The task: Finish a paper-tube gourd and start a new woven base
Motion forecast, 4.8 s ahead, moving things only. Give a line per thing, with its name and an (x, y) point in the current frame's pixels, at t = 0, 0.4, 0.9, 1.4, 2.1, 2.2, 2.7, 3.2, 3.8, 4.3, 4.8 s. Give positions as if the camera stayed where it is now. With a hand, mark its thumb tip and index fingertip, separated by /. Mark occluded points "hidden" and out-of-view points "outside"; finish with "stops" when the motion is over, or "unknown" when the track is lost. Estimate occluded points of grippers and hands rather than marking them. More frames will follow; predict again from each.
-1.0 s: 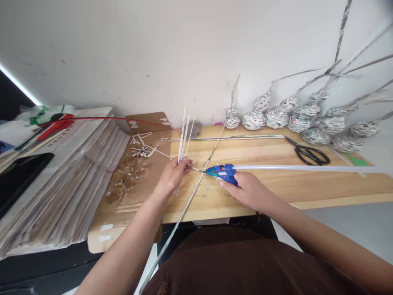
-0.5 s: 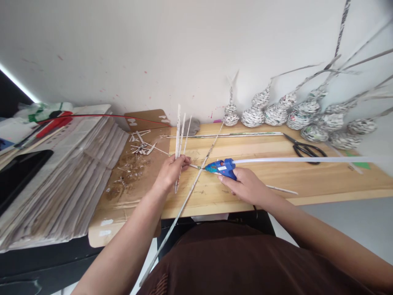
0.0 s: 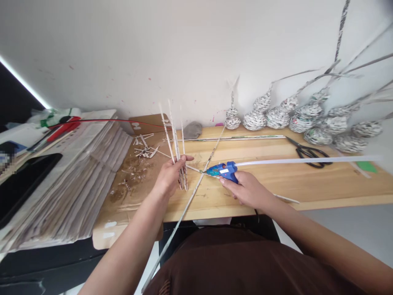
bunch of rolled paper tubes: (175, 146) (176, 139) (174, 136) (192, 157) (251, 208) (252, 210) (252, 214) (251, 217) (240, 224) (178, 228) (228, 206)
rolled paper tube: hidden hidden hidden hidden (208, 197) (207, 197) (206, 197) (207, 198) (214, 202) (212, 201) (211, 205)
left hand: (188, 156)/(191, 159) (190, 150)/(192, 153) (196, 152)/(196, 153) (200, 165)/(200, 163) (206, 192)/(215, 183) (204, 192)/(215, 184) (203, 192)/(213, 184) (204, 194)/(213, 186) (208, 199)/(218, 190) (159, 210)/(169, 200) (196, 199)/(211, 188)
right hand: (222, 178)/(235, 190) (222, 180)/(234, 191) (222, 179)/(234, 191) (223, 179)/(236, 191) (226, 178)/(236, 191) (225, 178)/(236, 192) (225, 178)/(235, 192) (225, 178)/(236, 193) (224, 181)/(227, 187) (225, 181)/(233, 189) unknown

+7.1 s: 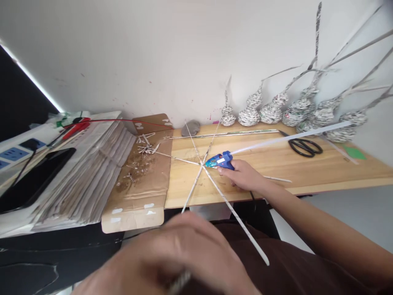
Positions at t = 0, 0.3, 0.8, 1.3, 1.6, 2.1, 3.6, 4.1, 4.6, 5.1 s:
bunch of rolled paper tubes: (180, 281) (173, 194) (169, 146) (120, 152) (126, 152) (157, 137) (184, 128) (183, 129) (183, 130) (194, 134)
right hand: (218, 168)/(227, 176) (219, 168)/(227, 176) (219, 161)/(221, 165) (214, 160)/(218, 167) (214, 161)/(219, 168) (216, 165)/(224, 172) (218, 168)/(227, 175) (217, 166)/(225, 172) stops

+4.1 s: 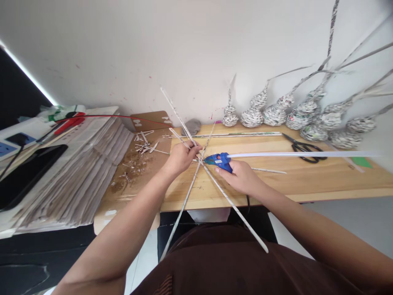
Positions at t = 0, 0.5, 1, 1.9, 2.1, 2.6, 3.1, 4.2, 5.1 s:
bunch of rolled paper tubes: (182, 128) (182, 130) (194, 134) (173, 149) (157, 150) (168, 158) (162, 174) stops
left hand: (200, 147)/(200, 149) (200, 146)/(200, 150) (204, 148)/(204, 151) (195, 155)/(194, 155) (186, 151)/(185, 163) (192, 164)/(197, 162) stops

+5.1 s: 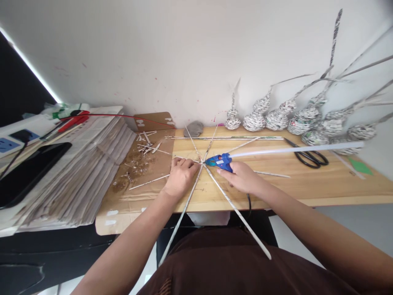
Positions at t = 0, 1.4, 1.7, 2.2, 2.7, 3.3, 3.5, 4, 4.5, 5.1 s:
blue hot glue gun: (220, 161) (223, 156) (222, 155) (223, 155) (223, 155) (225, 154) (223, 155) (225, 156) (225, 154) (229, 148)
bunch of rolled paper tubes: (165, 177) (165, 177) (165, 177) (165, 176) (165, 176) (165, 177) (165, 177) (164, 179) (164, 178) (172, 174)
left hand: (196, 169)/(200, 166) (195, 168)/(200, 166) (196, 169)/(200, 166) (196, 169)/(200, 166) (196, 169)/(200, 166) (196, 169)/(200, 166) (196, 169)/(200, 166) (196, 170)/(201, 166) (196, 169)/(201, 165) (178, 144)/(179, 145)
right hand: (218, 170)/(225, 177) (220, 161)/(223, 170) (221, 160)/(223, 169) (220, 161)/(224, 169) (220, 160)/(224, 168) (223, 159)/(226, 168) (220, 161)/(224, 169) (223, 159)/(225, 166) (222, 159)/(225, 166) (227, 150)/(228, 161)

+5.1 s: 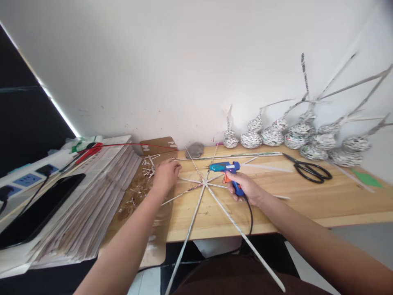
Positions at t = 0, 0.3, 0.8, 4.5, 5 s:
blue hot glue gun: (227, 169) (224, 175) (223, 178) (241, 167) (233, 170)
long paper tube with green print: (227, 157) (226, 158) (229, 156) hidden (151, 253)
left hand: (180, 167)/(181, 168) (177, 160)/(178, 158) (183, 158)/(183, 160) unknown
right hand: (226, 172)/(228, 182) (223, 181)/(225, 188) (221, 186)/(225, 193) (235, 168)/(236, 180) (230, 177)/(232, 184)

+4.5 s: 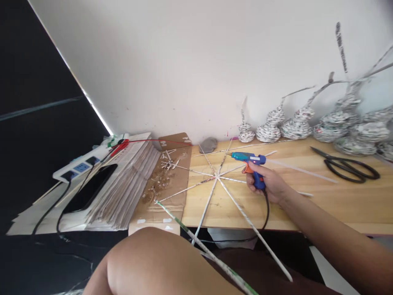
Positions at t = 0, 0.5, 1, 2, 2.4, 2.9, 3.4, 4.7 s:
blue hot glue gun: (251, 161) (242, 164) (256, 160) (264, 168) (269, 168) (266, 170) (268, 171) (263, 172)
long paper tube with green print: hidden (166, 229) (184, 224) (186, 229) (184, 231) (185, 231) stops
right hand: (245, 162)/(245, 174) (238, 170)/(241, 178) (243, 172)/(243, 173) (242, 185)/(242, 185) (242, 183)/(243, 186) (241, 183)/(244, 185) (242, 185)/(246, 188) (241, 184)/(242, 188)

